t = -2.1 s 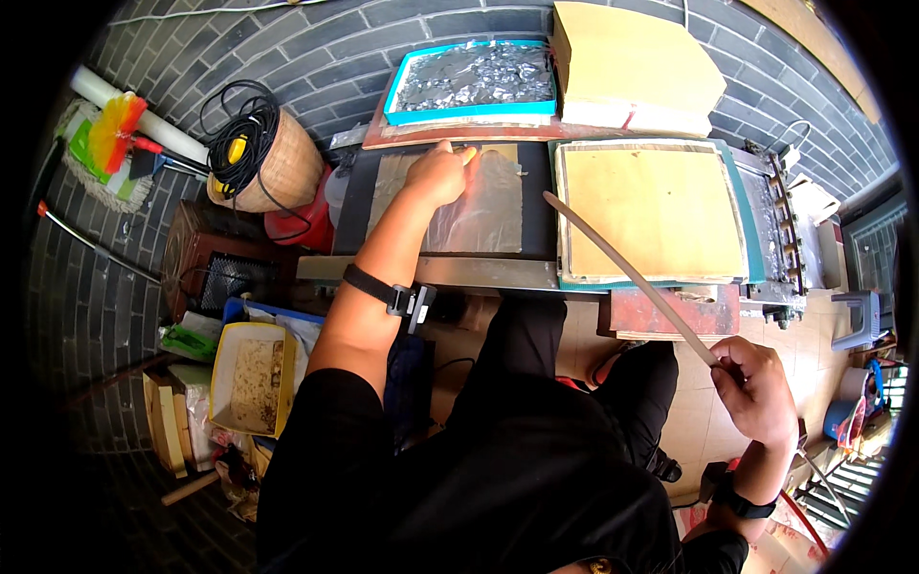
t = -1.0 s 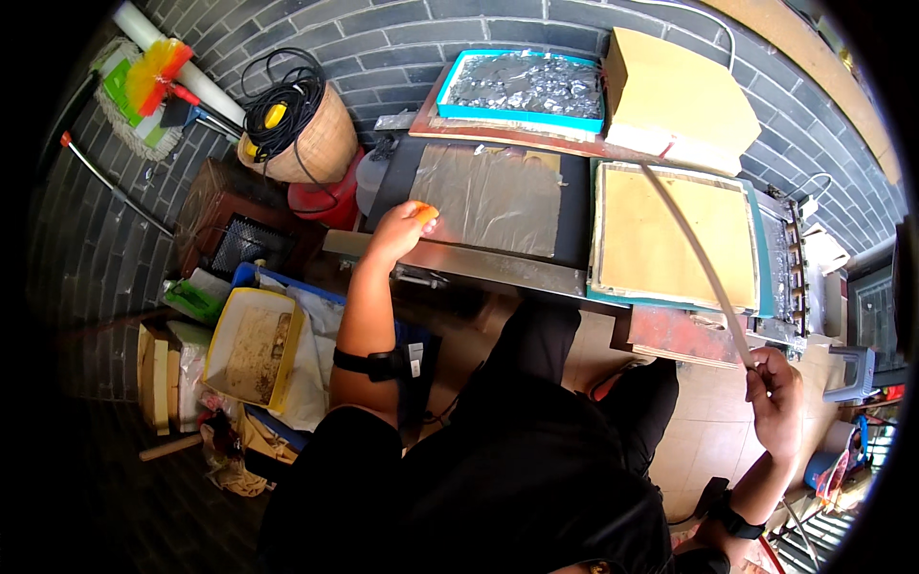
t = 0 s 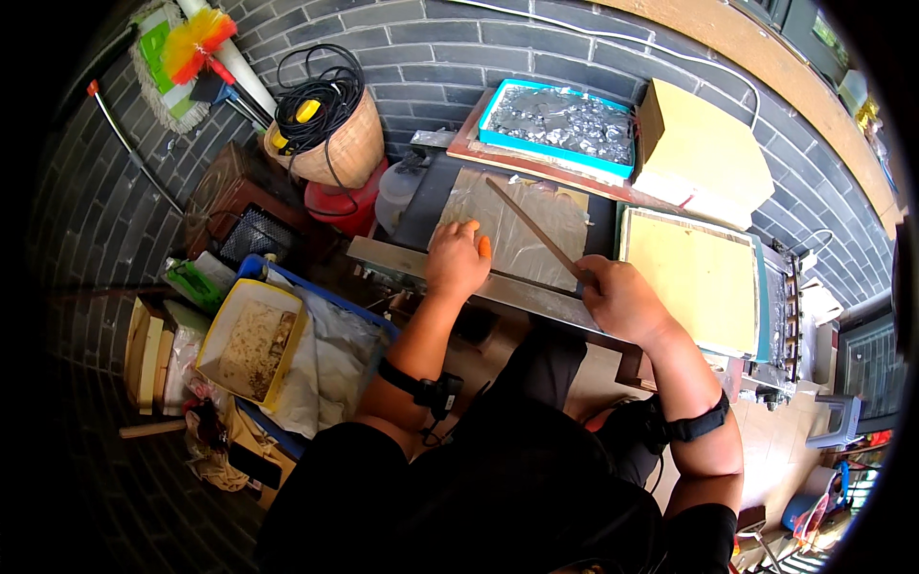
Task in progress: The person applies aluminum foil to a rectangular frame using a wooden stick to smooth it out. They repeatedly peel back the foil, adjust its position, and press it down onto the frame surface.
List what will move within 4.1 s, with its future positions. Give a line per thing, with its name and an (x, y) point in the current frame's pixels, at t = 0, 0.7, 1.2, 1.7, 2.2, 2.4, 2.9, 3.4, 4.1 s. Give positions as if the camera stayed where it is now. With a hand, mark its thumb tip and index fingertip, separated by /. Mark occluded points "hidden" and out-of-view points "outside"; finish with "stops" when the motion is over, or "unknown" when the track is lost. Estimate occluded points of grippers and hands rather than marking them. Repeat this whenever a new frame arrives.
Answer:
long flat wooden stick: (538, 232) (574, 229) (714, 254) (846, 361) (835, 359) (820, 360) (811, 349) (768, 307) (773, 317)
left hand: (482, 238)/(473, 226) (502, 226)/(499, 210) (561, 203)/(565, 198) (537, 213)/(544, 191) (512, 256)/(507, 235) (507, 256)/(502, 234) (500, 262)/(494, 241) (512, 177)/(504, 154) (541, 113)/(523, 104)
right hand: (592, 289)/(584, 268) (634, 302)/(625, 285) (749, 363)/(751, 347) (858, 421)/(855, 419) (843, 409)/(841, 410) (840, 410)/(839, 408) (836, 390)/(835, 389) (771, 376)/(771, 375) (770, 376)/(772, 369)

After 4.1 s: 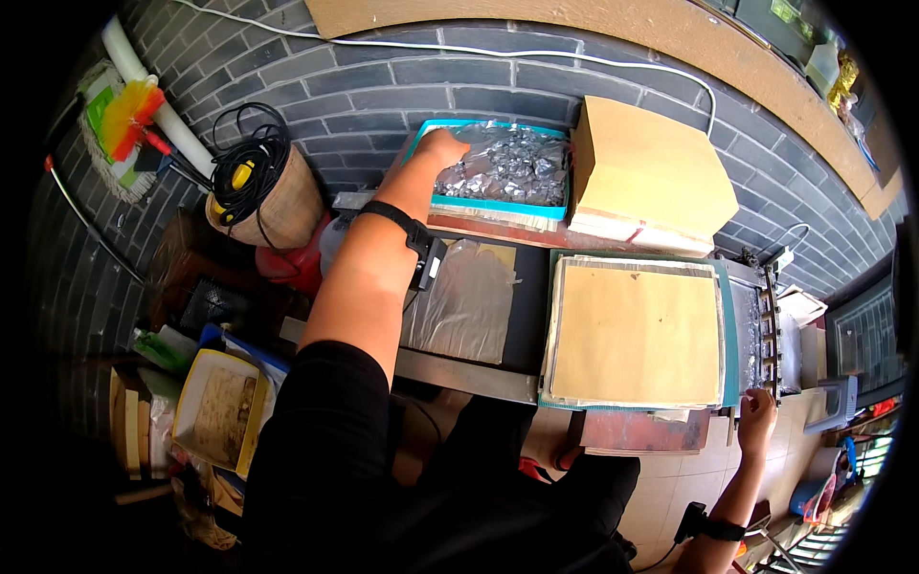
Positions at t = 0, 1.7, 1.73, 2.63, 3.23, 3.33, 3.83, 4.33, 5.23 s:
small strip of foil: (471, 141) (508, 234) (508, 236) (489, 240) (487, 244) (491, 245) (471, 248) stops
left hand: (467, 151)/(449, 143) (520, 221)/(513, 150) (517, 223)/(510, 150) (435, 212)/(466, 229) (455, 241)/(450, 225) (456, 239)/(449, 226) (424, 249)/(423, 230) (433, 262)/(436, 242) (436, 257)/(434, 235)
right hand: (748, 400)/(750, 392) (530, 179)/(513, 226) (527, 185)/(512, 225) (505, 237)/(508, 241) (516, 250)/(523, 256) (520, 248)/(528, 249) (529, 267)/(520, 246) (519, 292)/(513, 273) (521, 295)/(507, 261)

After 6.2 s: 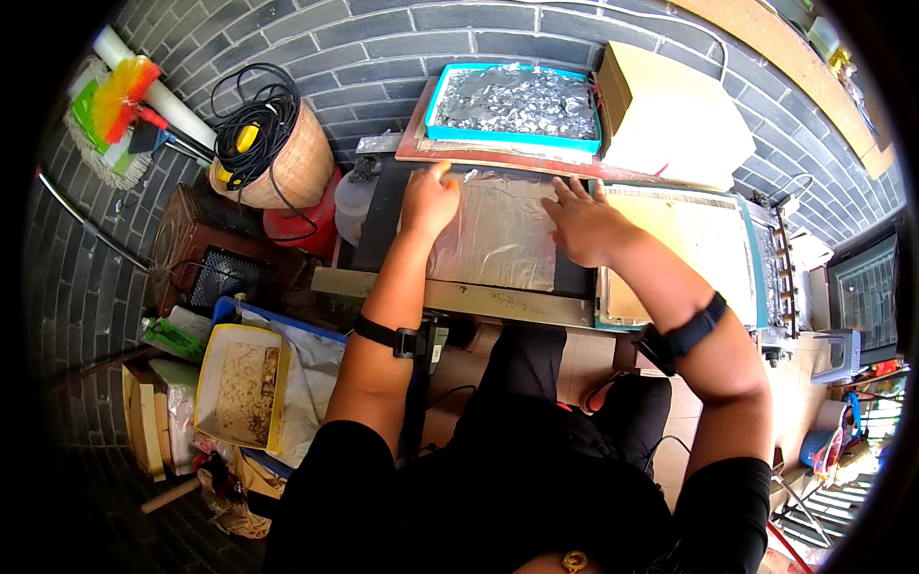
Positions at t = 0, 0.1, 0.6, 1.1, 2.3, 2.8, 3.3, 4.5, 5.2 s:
long flat wooden stick: hidden hidden hidden hidden (753, 311) (755, 271) (787, 230) stops
yellow paper sheet: (689, 244) (689, 244) (689, 244) (689, 244) (689, 244) (689, 244) (689, 244) (693, 236) (692, 100)
left hand: (455, 181)/(448, 164) (449, 172)/(446, 158) (458, 169)/(448, 166) (467, 175)/(447, 172) (520, 186)/(526, 185) (477, 248)/(458, 226) (472, 247)/(457, 227) (557, 134)/(573, 124) (619, 45)/(621, 47)
right hand: (555, 232)/(549, 200) (565, 236)/(556, 202) (640, 274)/(631, 227) (670, 301)/(668, 252) (785, 348)/(788, 341) (751, 324)/(755, 340) (770, 287)/(768, 301) stops

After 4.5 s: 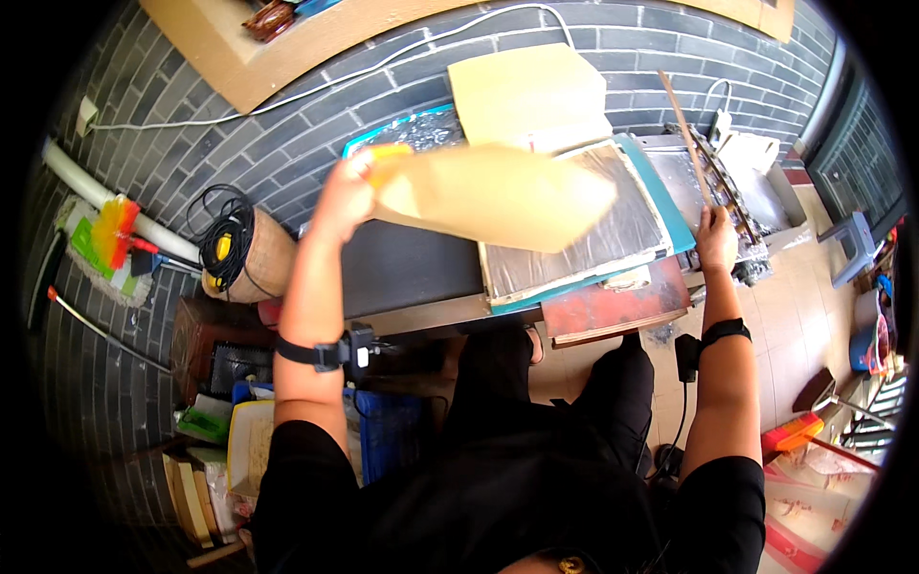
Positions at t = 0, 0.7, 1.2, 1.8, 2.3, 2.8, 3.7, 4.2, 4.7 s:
long flat wooden stick: (689, 143) (691, 143) (690, 137) (690, 139) (690, 134) (726, 152) (781, 187) (794, 170) (779, 228)
yellow paper sheet: (491, 194) (525, 77) stops
left hand: (392, 171)/(405, 158) (452, 66)/(458, 66) (435, 105)/(400, 94) (397, 277)/(369, 260) (394, 277)/(367, 263) stops

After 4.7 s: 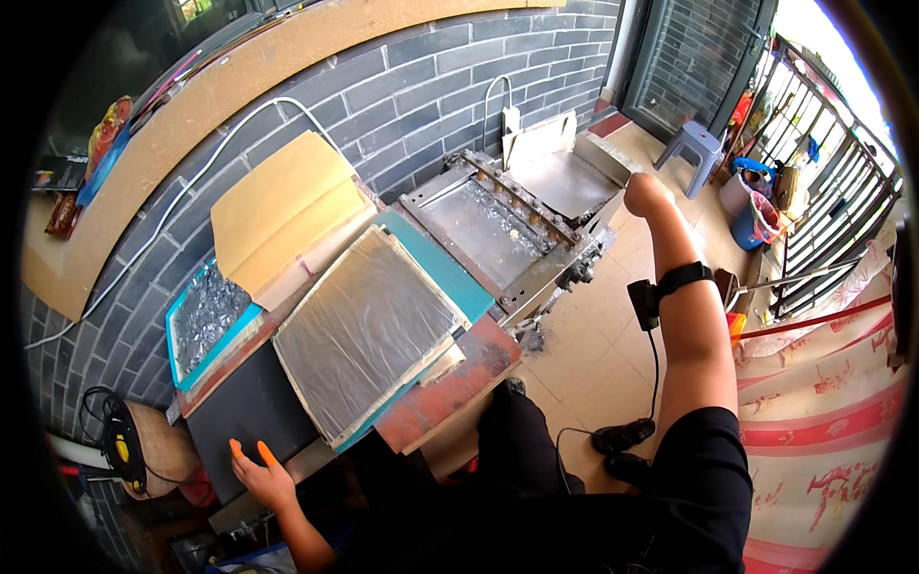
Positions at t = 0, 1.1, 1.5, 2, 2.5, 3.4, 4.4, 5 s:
long flat wooden stick: (603, 205) (561, 221) (515, 321) (519, 355) (543, 354) (537, 391) (519, 390) (499, 362)
large foil sheet: (368, 330) (368, 330) (368, 330) (368, 330) (368, 330) (361, 327) (394, 300) (390, 315)
right hand: (633, 194)/(632, 193) (600, 284)/(599, 292) (593, 402)/(583, 388) (599, 436)/(592, 419) (623, 440)/(617, 424) (633, 458)/(624, 447) (633, 458)/(621, 446) (593, 431)/(583, 418)

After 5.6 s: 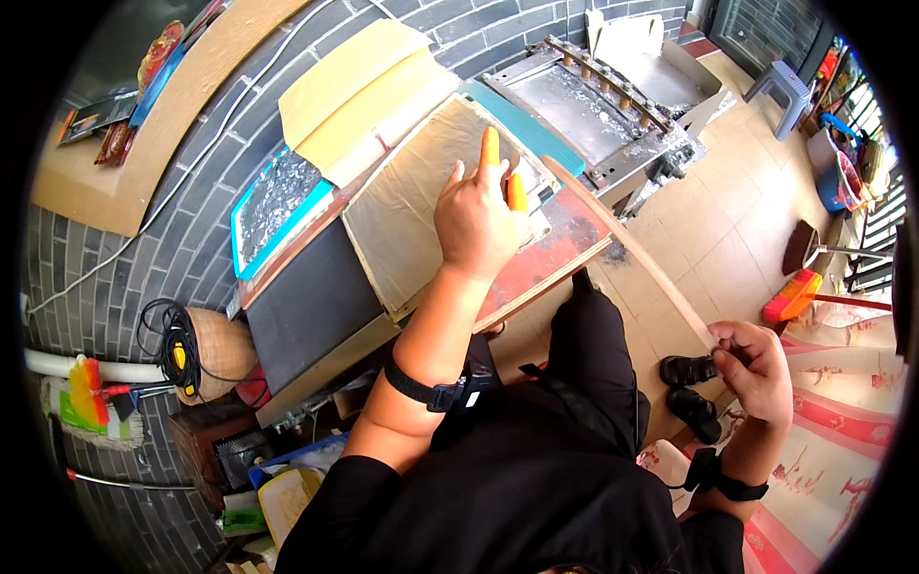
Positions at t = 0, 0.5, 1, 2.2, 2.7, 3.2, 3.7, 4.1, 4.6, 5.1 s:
long flat wooden stick: (636, 248) (640, 262) (634, 263) (608, 244) (592, 239) (587, 235) (628, 242) (639, 258) (634, 264) (626, 269)
large foil sheet: (434, 194) (436, 193) (436, 192) (472, 172) (476, 169) (468, 168) (432, 187) stops
left hand: (516, 177)/(489, 132) (528, 184)/(489, 134) (526, 182)/(486, 136) (433, 174)/(382, 134) (438, 175)/(388, 133) (421, 173)/(371, 138) (505, 168)/(480, 122) (527, 177)/(493, 131) (523, 178)/(484, 131) (514, 194)/(486, 131)
right hand: (719, 357)/(714, 338) (724, 370)/(722, 348) (720, 366)/(715, 345) (699, 347)/(693, 327) (683, 334)/(672, 315) (681, 339)/(669, 313) (707, 353)/(702, 325) (720, 370)/(715, 341) (720, 370)/(714, 343) (715, 366)/(706, 340)

